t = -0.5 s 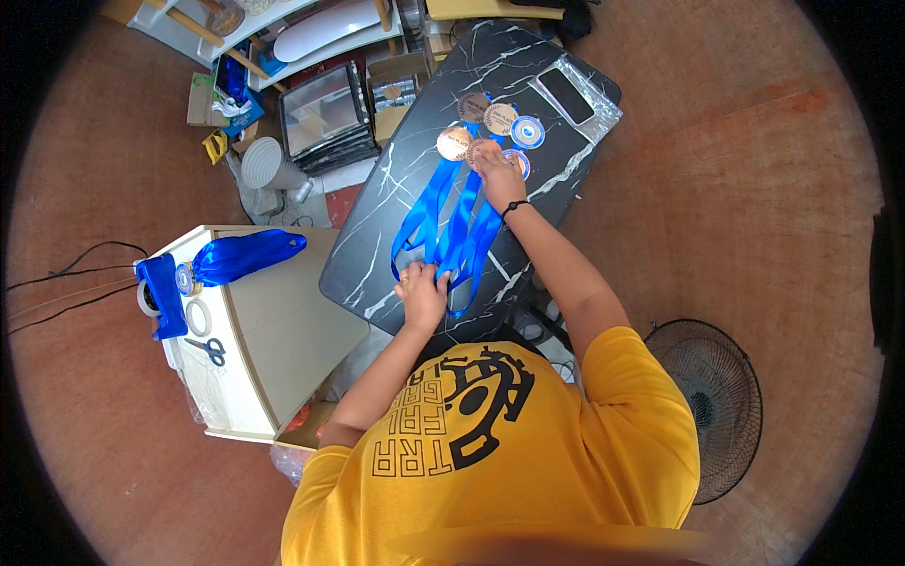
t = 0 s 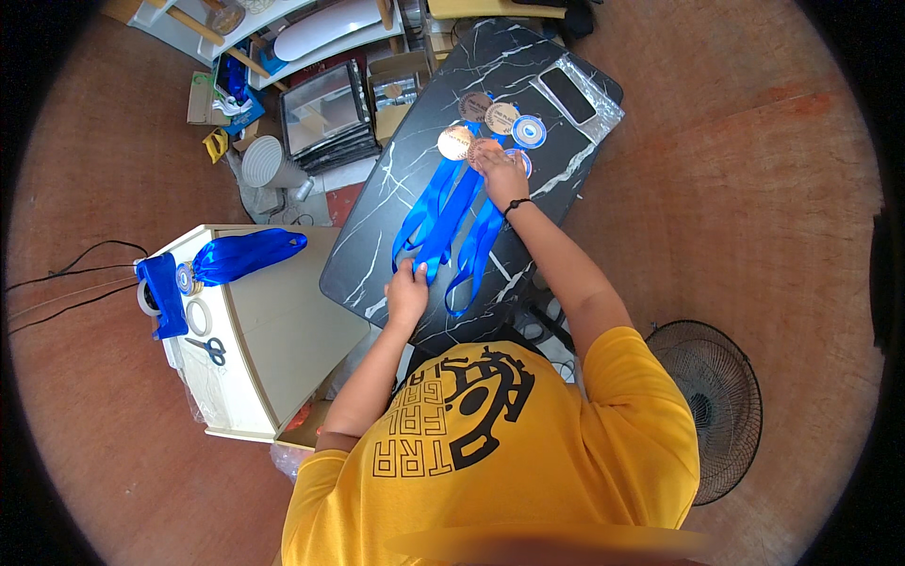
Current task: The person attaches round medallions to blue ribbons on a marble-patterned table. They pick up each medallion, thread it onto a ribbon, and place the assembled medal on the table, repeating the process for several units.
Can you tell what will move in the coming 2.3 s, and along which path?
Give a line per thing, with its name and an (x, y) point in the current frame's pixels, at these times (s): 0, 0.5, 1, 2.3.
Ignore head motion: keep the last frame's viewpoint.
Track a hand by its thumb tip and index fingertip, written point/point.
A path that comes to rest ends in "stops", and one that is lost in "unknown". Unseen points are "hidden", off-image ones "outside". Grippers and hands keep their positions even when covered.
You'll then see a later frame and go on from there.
left hand: (423, 265)/(416, 266) (432, 284)/(426, 287) (432, 289)/(416, 266) (402, 186)/(395, 160)
right hand: (489, 169)/(480, 157) (489, 169)/(480, 158) (527, 172)/(521, 158) (566, 121)/(584, 97)

